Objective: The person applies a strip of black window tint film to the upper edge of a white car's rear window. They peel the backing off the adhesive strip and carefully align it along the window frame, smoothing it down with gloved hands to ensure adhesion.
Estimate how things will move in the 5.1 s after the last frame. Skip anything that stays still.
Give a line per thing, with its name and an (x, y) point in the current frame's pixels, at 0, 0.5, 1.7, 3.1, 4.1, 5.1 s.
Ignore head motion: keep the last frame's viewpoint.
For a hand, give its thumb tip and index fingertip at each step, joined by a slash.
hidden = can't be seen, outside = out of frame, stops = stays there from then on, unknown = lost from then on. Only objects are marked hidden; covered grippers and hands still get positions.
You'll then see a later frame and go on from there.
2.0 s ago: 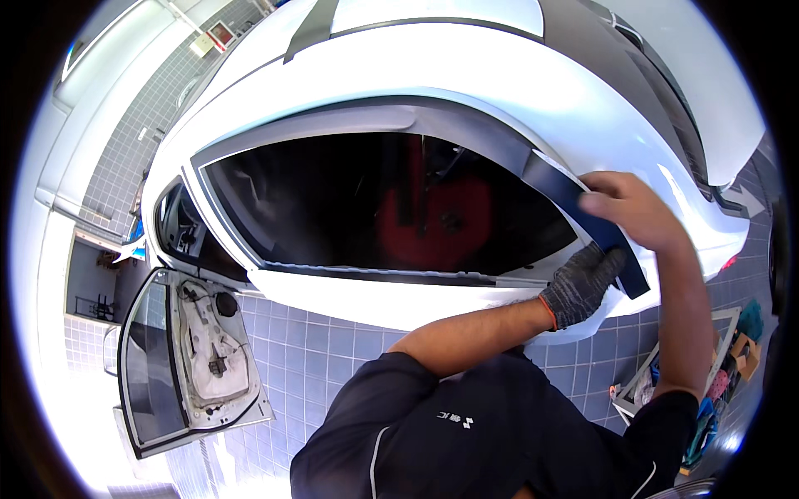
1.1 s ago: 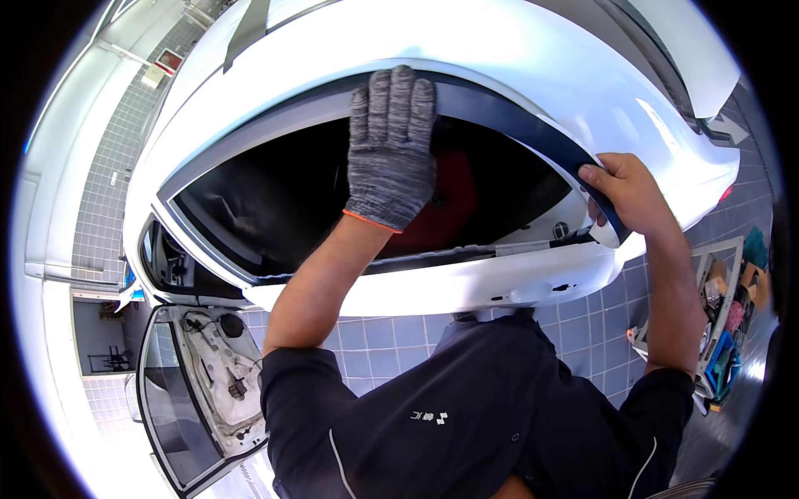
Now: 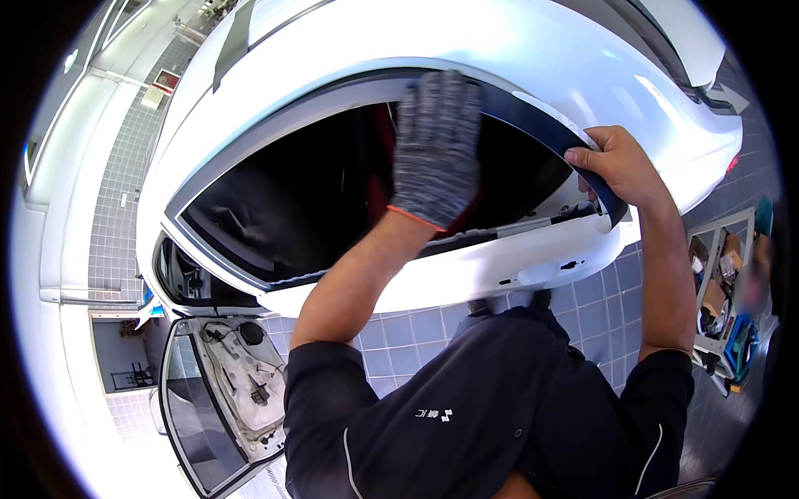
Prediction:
black adhesive film strip: (493, 102) (498, 101) (501, 108) (462, 100) (435, 95) (477, 96)
white backing paper strip: (603, 223) (614, 242) (619, 237) (606, 238) (606, 226) (608, 243)
left hand: (462, 148)/(467, 88) (376, 115)/(368, 59) (451, 141)/(475, 88) (380, 133)/(370, 80) (378, 139)/(349, 86) (432, 148)/(438, 85)
right hand: (568, 150)/(573, 162) (589, 171)/(591, 186) (579, 158)/(585, 175) (603, 175)/(603, 194) (605, 161)/(603, 178) (582, 152)/(583, 171)

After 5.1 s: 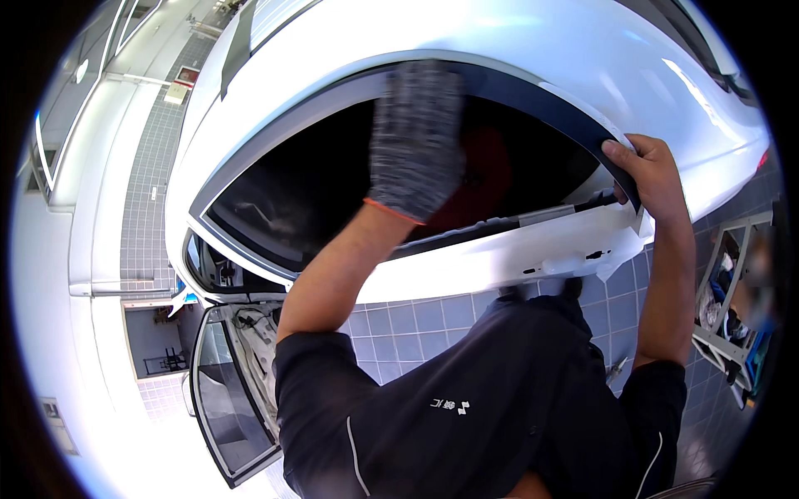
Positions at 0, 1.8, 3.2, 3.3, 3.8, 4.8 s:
black adhesive film strip: (487, 85) (491, 95) (509, 87) (508, 87) (469, 76) (487, 83)
white backing paper strip: (630, 243) (636, 214) (624, 302) (634, 270) (611, 293) (609, 285)
left hand: (444, 141)/(443, 75) (585, 138)/(598, 128) (441, 107)/(444, 55) (459, 116)/(476, 62) (511, 145)/(549, 104) (555, 197)/(560, 175)
right hand: (603, 142)/(605, 162) (630, 234)/(627, 235) (632, 173)/(635, 197) (622, 163)/(620, 182) (605, 149)/(604, 160) (600, 164)/(608, 169)

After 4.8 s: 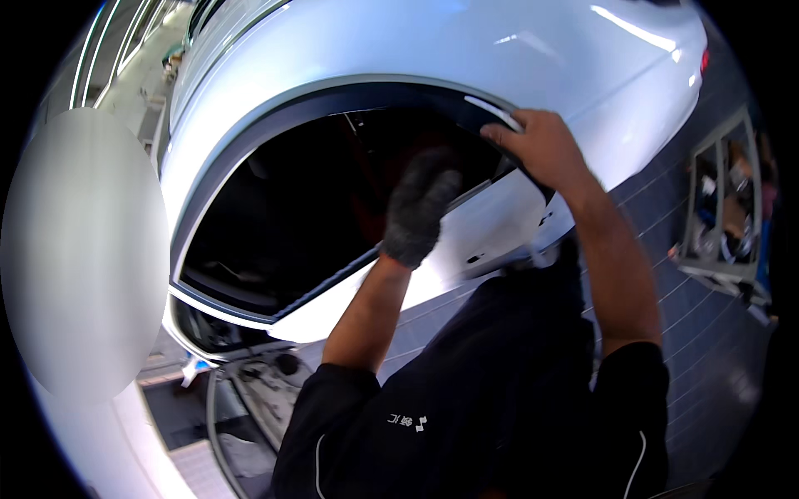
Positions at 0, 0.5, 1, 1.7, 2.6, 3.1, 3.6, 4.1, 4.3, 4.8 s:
black adhesive film strip: (350, 97) (345, 95) (302, 91) (279, 125) (264, 126) (281, 104) (285, 101) (327, 83) (330, 79) (358, 79)
white backing paper strip: (544, 249) (581, 223) (569, 235) (548, 255) (556, 256) (545, 273) (551, 265) (591, 206) (594, 203) (594, 200)
left hand: (450, 178)/(452, 156) (513, 112)/(526, 102) (563, 115)/(587, 110) (660, 172)/(643, 126) (607, 152)/(622, 154) (571, 120)/(597, 126) (567, 113)/(588, 114) (556, 120)/(577, 122) stops
right hand: (487, 128)/(508, 130) (555, 151)/(576, 151) (344, 90)/(367, 60) (333, 95)/(339, 41) (284, 118)/(266, 61) (331, 94)/(248, 46) (314, 101)/(225, 68) (431, 103)/(337, 49) (434, 101)/(338, 48) (446, 101)/(358, 44)

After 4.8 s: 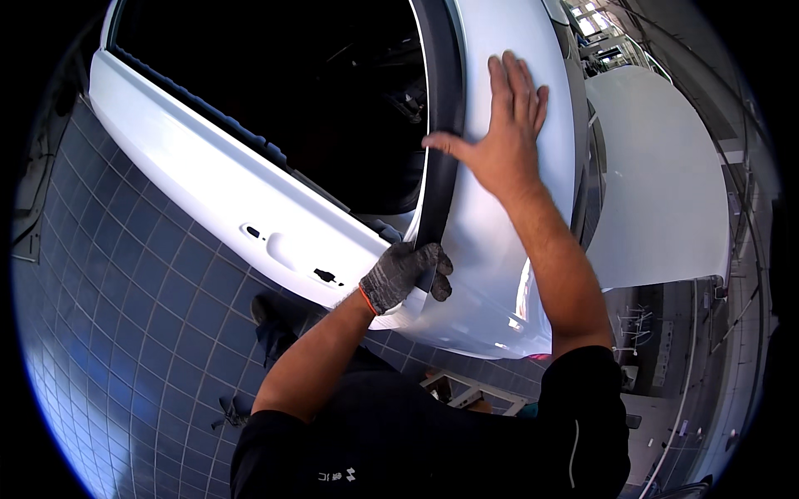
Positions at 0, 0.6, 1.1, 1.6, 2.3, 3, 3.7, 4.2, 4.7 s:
black adhesive film strip: (443, 56) (445, 91) (442, 124) (445, 136) (452, 180) (444, 133) (444, 135) (438, 131) (437, 167)
white backing paper strip: (387, 321) (392, 339) (415, 357) (413, 357) (359, 365) (407, 363) (399, 369) (407, 290) (377, 319)
left hand: (440, 247)/(446, 270) (436, 249)/(446, 270) (424, 260)/(436, 276) (420, 265)/(430, 283) (449, 321)/(457, 338) (423, 267)/(427, 285) (420, 263)/(427, 276) (414, 275)/(421, 286) (373, 339)/(377, 345)
right hand: (427, 144)/(492, 59) (422, 132)/(485, 51) (411, 208)/(454, 135) (420, 190)/(473, 114) (429, 85)/(508, 16) (421, 186)/(480, 112) (423, 171)/(483, 100) (422, 181)/(480, 110) (406, 215)/(453, 154)

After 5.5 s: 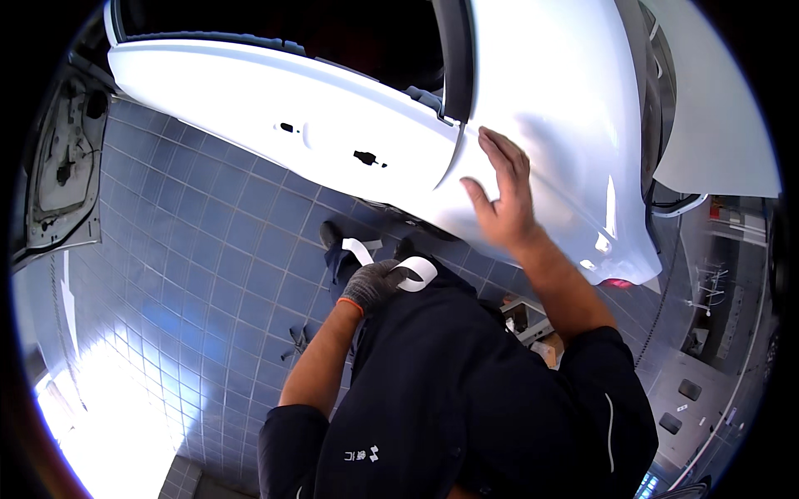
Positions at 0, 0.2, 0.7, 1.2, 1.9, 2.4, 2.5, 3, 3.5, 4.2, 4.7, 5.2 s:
black adhesive film strip: (454, 25) (454, 25) outside outside outside outside outside outside outside outside outside outside
white backing paper strip: (418, 268) (411, 274) (324, 252) (288, 252) (204, 254) (157, 265) (157, 265) hidden hidden hidden hidden hidden
left hand: (399, 279)/(402, 275) (394, 282)/(395, 278) (330, 261)/(331, 256) (295, 248)/(305, 239) (186, 285)/(184, 283) (379, 91)/(384, 72) (392, 103)/(393, 91) (396, 97)/(410, 83) outside/(447, 4) (449, 83)/(448, 84) outside/(443, 5) (453, 107)/(446, 106)
right hand: (460, 182)/(475, 140) (440, 149)/(435, 109) (457, 115)/(474, 136) (308, 252)/(328, 200) (433, 187)/(432, 186) (457, 116)/(462, 118) (455, 121)/(460, 125) (460, 137)/(455, 145) (448, 133)/(451, 135) (448, 133)/(447, 134) (449, 133)/(448, 133) (448, 130)/(449, 128)

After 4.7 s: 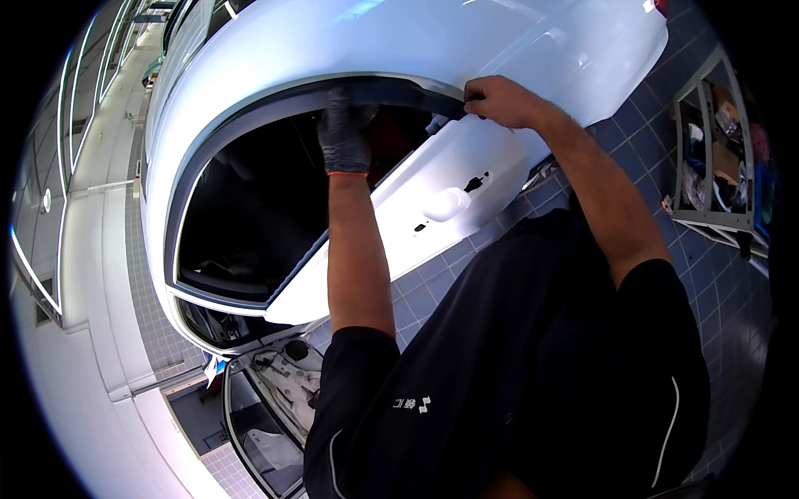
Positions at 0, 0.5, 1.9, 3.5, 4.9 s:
black adhesive film strip: (312, 97) (337, 94) (331, 98) (350, 120) (285, 143)
white rear car door: (368, 200) (368, 200) (368, 200) (383, 192) (346, 237)
left hand: (344, 91)/(351, 85) (446, 98)/(446, 100) (426, 107)/(418, 103) (475, 162)/(464, 148) (459, 192)/(447, 165)
right hand: (468, 108)/(470, 108) (467, 108)/(467, 104) (472, 119)/(477, 114) (491, 148)/(486, 129) (448, 137)/(447, 124)

